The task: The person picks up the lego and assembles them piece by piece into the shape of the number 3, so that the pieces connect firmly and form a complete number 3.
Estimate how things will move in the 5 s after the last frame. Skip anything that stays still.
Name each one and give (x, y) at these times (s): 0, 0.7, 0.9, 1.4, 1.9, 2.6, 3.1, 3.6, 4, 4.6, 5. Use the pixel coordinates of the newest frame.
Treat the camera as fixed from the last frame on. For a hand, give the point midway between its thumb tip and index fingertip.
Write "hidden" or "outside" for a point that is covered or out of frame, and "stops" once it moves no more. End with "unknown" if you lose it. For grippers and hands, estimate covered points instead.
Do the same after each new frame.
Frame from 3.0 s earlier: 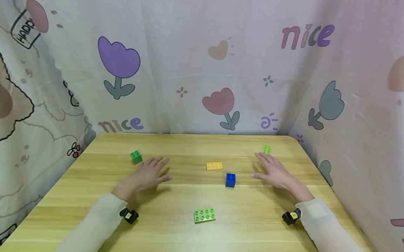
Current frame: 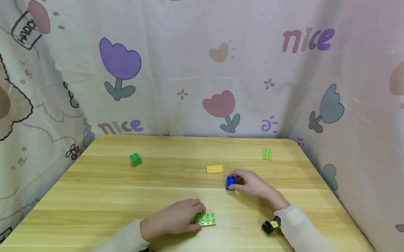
light green flat 2x4 lego plate: (205, 220) (207, 210) (208, 206) (209, 202) stops
blue 2x2 lego brick: (231, 183) (231, 183) (230, 183) (231, 183) (230, 183) (226, 184) (220, 191) (217, 195) stops
left hand: (199, 225) (201, 214) (201, 210) (203, 205) stops
right hand: (225, 184) (225, 184) (225, 184) (226, 184) (225, 183) (220, 185) (215, 192) (212, 196) (211, 197) stops

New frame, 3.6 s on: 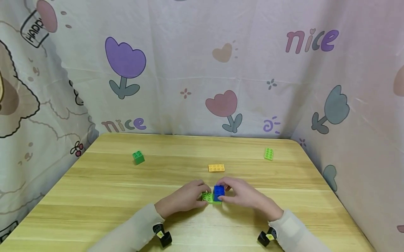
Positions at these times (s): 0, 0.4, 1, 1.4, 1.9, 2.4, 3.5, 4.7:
left hand: (206, 201) (206, 201) (206, 201) (206, 201) (205, 201) (205, 201) (204, 196) (214, 169)

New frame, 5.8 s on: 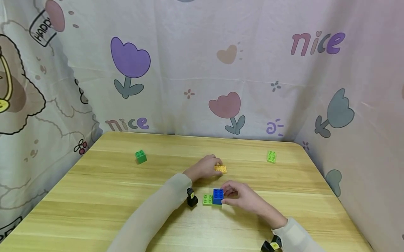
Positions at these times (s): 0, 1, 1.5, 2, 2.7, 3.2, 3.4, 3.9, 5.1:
yellow flat 2x4 lego plate: (219, 169) (217, 166) (215, 167) (213, 174) (213, 187) (214, 190) stops
left hand: (219, 171) (216, 170) (215, 170) (214, 178) (215, 191) (217, 194) (217, 194) (218, 196) (217, 198)

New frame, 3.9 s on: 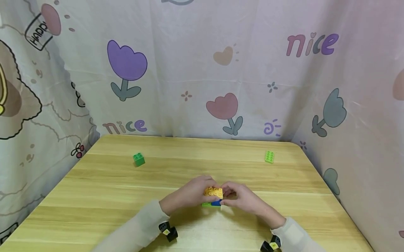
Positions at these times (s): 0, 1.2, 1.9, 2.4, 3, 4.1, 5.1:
left hand: (217, 197) (215, 199) (214, 199) (207, 198) (203, 198) (203, 194) (173, 166)

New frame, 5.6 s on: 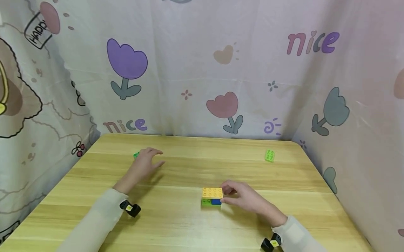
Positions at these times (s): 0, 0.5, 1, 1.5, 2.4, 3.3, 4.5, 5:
dark green 2x2 lego brick: (137, 155) (137, 155) (137, 155) (139, 156) (141, 158) (158, 155) (182, 161) (194, 165)
left hand: (158, 159) (149, 156) (141, 155) (136, 155) (136, 155) (153, 155) (179, 160) (193, 166)

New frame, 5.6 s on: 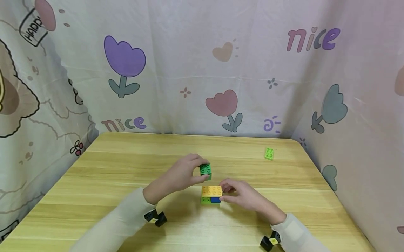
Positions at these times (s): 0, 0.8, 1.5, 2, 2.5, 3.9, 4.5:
dark green 2x2 lego brick: (206, 172) (214, 183) (217, 186) stops
left hand: (205, 173) (214, 185) (217, 188) (216, 188) (215, 188) (216, 191) (217, 192)

